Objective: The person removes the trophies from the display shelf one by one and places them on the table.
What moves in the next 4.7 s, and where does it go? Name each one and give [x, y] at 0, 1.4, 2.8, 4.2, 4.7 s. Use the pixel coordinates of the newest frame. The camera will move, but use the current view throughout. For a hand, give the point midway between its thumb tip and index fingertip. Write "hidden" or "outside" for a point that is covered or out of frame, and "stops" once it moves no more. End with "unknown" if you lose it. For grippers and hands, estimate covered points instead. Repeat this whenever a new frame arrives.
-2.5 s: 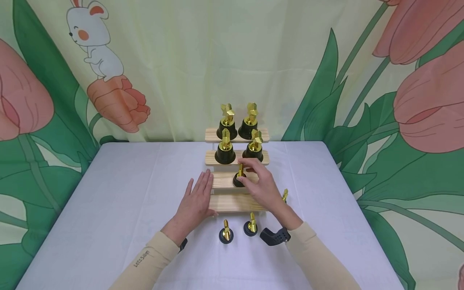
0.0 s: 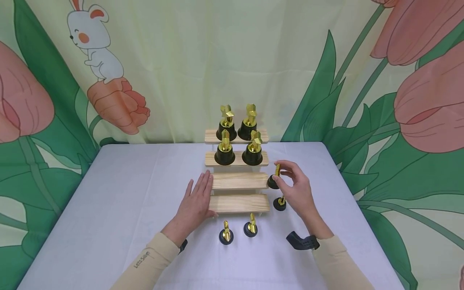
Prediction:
small gold trophy with black base: [276, 179] [297, 181] [303, 195] [299, 200] [298, 201]
right hand: [278, 169] [301, 170] [308, 185] [304, 194] [304, 196]

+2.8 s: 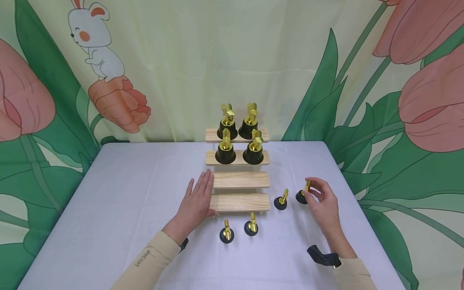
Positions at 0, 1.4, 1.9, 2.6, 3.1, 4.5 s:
small gold trophy with black base: [304, 194] [300, 199] stops
right hand: [309, 185] [305, 193] [304, 195] [304, 195] [305, 193] [293, 155]

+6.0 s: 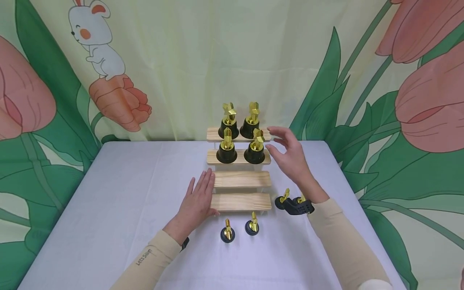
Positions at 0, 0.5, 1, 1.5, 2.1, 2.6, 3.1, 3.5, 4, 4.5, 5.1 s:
large gold trophy with black base: [255, 148] [255, 148] [255, 149] [255, 149] [256, 149] [259, 151] [264, 151] [267, 151] [274, 151] [279, 152] [284, 154]
right hand: [270, 137] [263, 135] [260, 136] [260, 136] [262, 136] [264, 137] [269, 136] [274, 136] [281, 136] [287, 137] [293, 140]

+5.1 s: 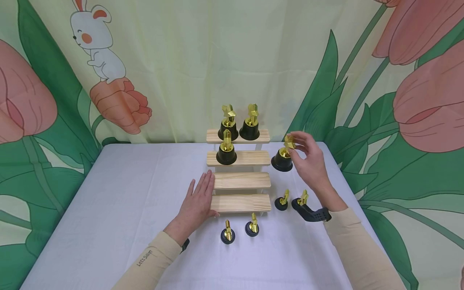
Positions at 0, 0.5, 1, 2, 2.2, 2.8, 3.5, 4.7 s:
large gold trophy with black base: [283, 155] [286, 159] [286, 164] [285, 172] [283, 173] [279, 175] [276, 178] [276, 182]
right hand: [292, 141] [294, 146] [294, 151] [290, 159] [289, 160] [286, 163] stops

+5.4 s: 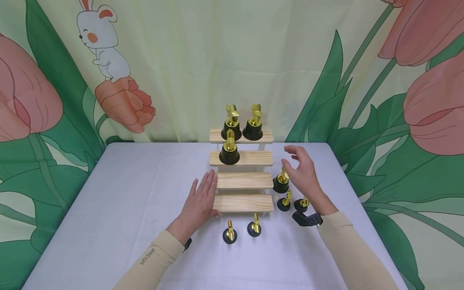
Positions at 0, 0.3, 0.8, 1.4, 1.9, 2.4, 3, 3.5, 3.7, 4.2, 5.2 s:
right hand: [286, 153] [279, 150] [269, 148] [257, 145] [249, 143] [241, 140] [234, 137] [230, 136] [229, 137] [226, 140] [232, 139]

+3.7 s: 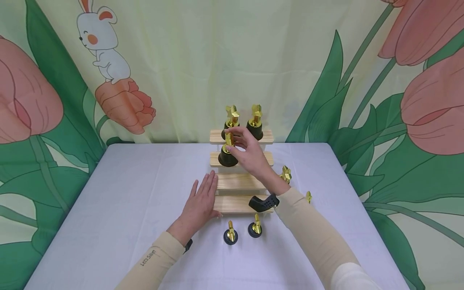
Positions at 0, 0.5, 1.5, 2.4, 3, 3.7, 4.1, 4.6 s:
large gold trophy with black base: [228, 151] [228, 153] [233, 154] [244, 154] [254, 153] [263, 153] [268, 152] [275, 152]
right hand: [229, 138] [226, 141] [232, 140] [244, 140] [256, 139] [265, 138] [272, 137] [279, 137]

